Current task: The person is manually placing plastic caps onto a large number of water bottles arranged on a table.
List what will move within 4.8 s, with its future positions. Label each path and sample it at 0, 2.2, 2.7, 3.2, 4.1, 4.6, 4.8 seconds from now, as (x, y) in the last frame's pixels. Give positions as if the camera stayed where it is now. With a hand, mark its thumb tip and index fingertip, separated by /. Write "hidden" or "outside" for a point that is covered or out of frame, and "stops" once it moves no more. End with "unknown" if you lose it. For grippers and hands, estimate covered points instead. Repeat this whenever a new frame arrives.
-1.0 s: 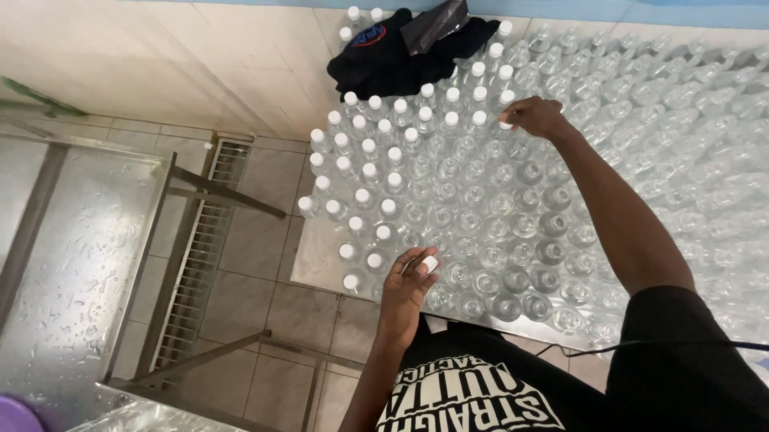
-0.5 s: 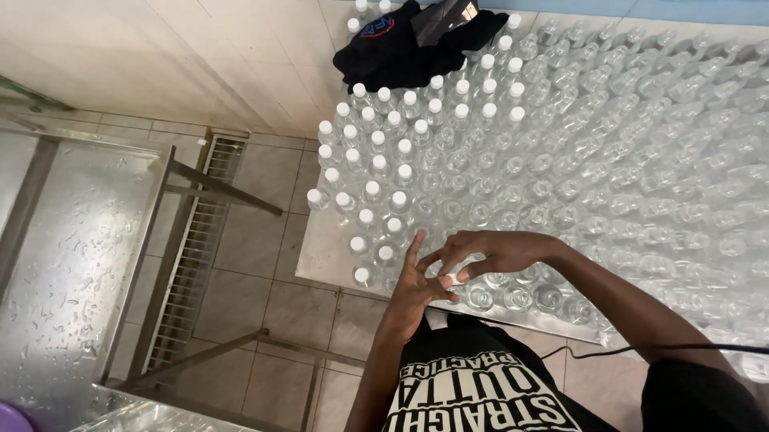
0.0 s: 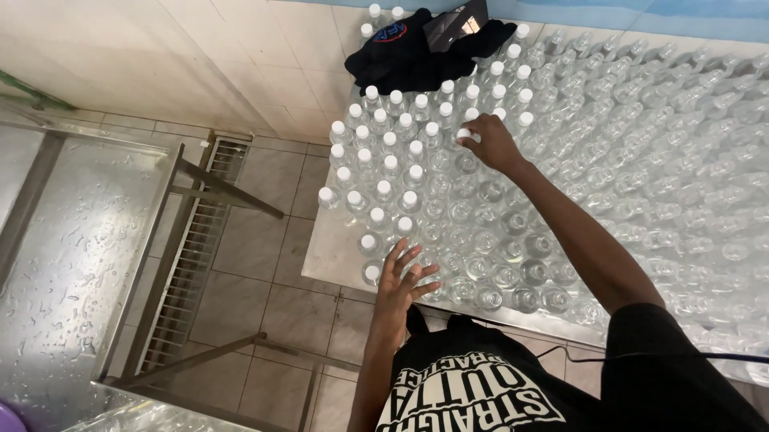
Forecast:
left hand: (418, 266)/(403, 238) outside outside outside outside outside outside

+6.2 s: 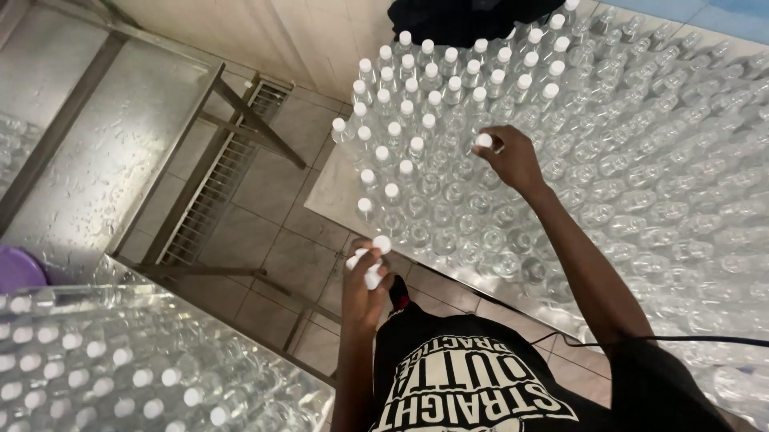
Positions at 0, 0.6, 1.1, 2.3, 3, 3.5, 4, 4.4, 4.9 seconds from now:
handful of white bottle caps: (370, 260) (276, 206) (344, 202) (375, 221) (367, 219) (390, 215) (403, 236) (379, 230) (366, 235)
white bottle cap: (483, 142) (459, 110) (460, 120) (457, 105) stops
white bottle cap: hidden hidden hidden hidden hidden hidden (416, 221) (444, 157) (442, 157)
left hand: (381, 249)/(373, 247) (280, 199)/(274, 198) (352, 191)/(347, 188) (392, 212)/(388, 209) (380, 209)/(376, 207) (398, 194)/(412, 187) (421, 224)/(432, 219) (394, 210)/(399, 216) (368, 211)/(375, 222)
right hand: (475, 148)/(484, 131) (454, 105)/(458, 112) (460, 116)/(458, 116) (448, 153)/(447, 135) (446, 134)/(448, 135) (446, 136)/(448, 135) (416, 227)/(408, 211) (438, 169)/(441, 151) (436, 155)/(438, 156)

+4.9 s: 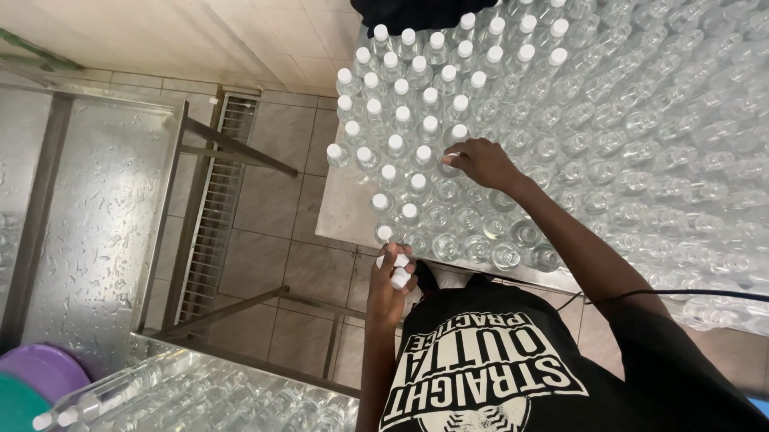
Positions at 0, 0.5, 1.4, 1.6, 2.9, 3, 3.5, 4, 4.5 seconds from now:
handful of white bottle caps: (396, 269) (407, 255) (452, 277) (436, 272) (410, 254) (407, 259) (398, 259) (379, 263) (394, 262)
white bottle cap: hidden hidden (451, 231) (457, 188) (448, 186) stops
white bottle cap: hidden hidden hidden hidden (422, 242) (421, 245) (441, 221) (437, 215) (438, 215)
left hand: (392, 243)/(401, 252) (400, 229)/(412, 240) (436, 240)/(474, 261) (447, 251)/(452, 255) (421, 241)/(422, 235) (424, 244)/(422, 237) (410, 238)/(406, 243) (384, 244)/(383, 244) (393, 245)/(397, 238)
right hand: (445, 157)/(446, 155) (443, 159)/(442, 157) (453, 245)/(443, 219) (455, 202)/(453, 179) (443, 199)/(441, 182) (441, 235)/(436, 209) (438, 233)/(432, 213) (432, 219)/(432, 211) (432, 216)/(432, 213)

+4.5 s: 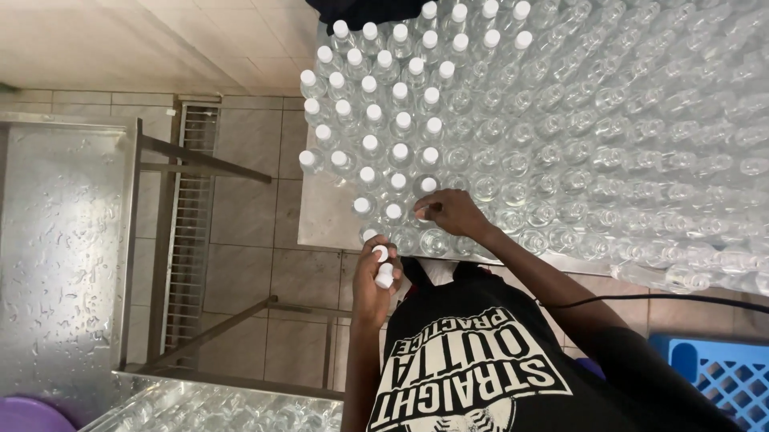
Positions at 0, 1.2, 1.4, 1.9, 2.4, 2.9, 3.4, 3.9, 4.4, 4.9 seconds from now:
handful of white bottle caps: (383, 266) (390, 285) (392, 283) (398, 279) (397, 275) (398, 283) (424, 291) (484, 302) hidden hidden
left hand: (381, 250)/(383, 241) (392, 259)/(394, 249) (397, 253)/(395, 240) (400, 251)/(396, 236) (401, 249)/(399, 236) (394, 256)/(390, 244) (404, 270)/(412, 262) (448, 282)/(469, 268) (431, 261)/(422, 248) (425, 249)/(422, 236)
right hand: (416, 213)/(415, 210) (408, 254)/(400, 239) (405, 254)/(399, 239) (406, 243)/(402, 237) (407, 241)/(399, 239) (411, 257)/(406, 244) (458, 297)/(448, 281) (487, 316)/(472, 306) (433, 255)/(426, 238) (432, 259)/(427, 243)

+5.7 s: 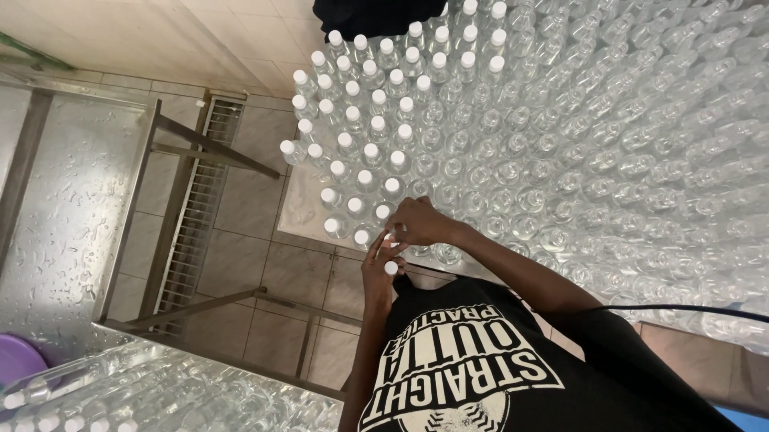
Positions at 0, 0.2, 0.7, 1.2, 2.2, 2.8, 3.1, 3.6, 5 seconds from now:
white bottle cap: (390, 240) (393, 241) (393, 241) (393, 242) (398, 255) (394, 245) stops
white bottle cap: (390, 268) (393, 268) (392, 267) (392, 269) (383, 281) (417, 220) (415, 218) (413, 215) hidden
left hand: (389, 246)/(386, 231) (390, 246)/(387, 232) (391, 247)/(388, 232) (391, 245)/(388, 233) (388, 279)/(373, 250) (401, 270)/(384, 243) (388, 271)/(376, 245) (401, 266)/(397, 244) outside
right hand: (390, 240)/(390, 235) (390, 240)/(390, 237) (390, 239)/(390, 237) (389, 239)/(388, 236) (399, 266)/(392, 251) (411, 231)/(409, 213) (406, 230)/(408, 213) (405, 216)/(406, 215) (418, 188)/(424, 174)

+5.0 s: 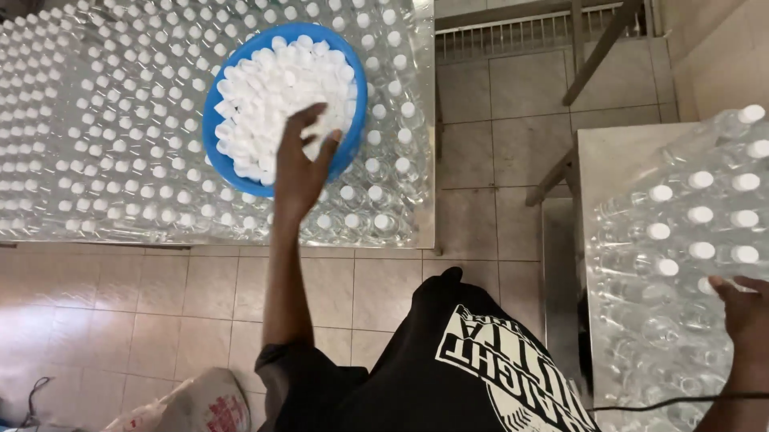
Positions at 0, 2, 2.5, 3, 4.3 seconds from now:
handful of white bottle caps: hidden hidden hidden (447, 178) (724, 418)
right hand: (715, 275)/(734, 279) (704, 351)/(714, 344) (715, 351)/(725, 343) (725, 342)/(738, 325) outside

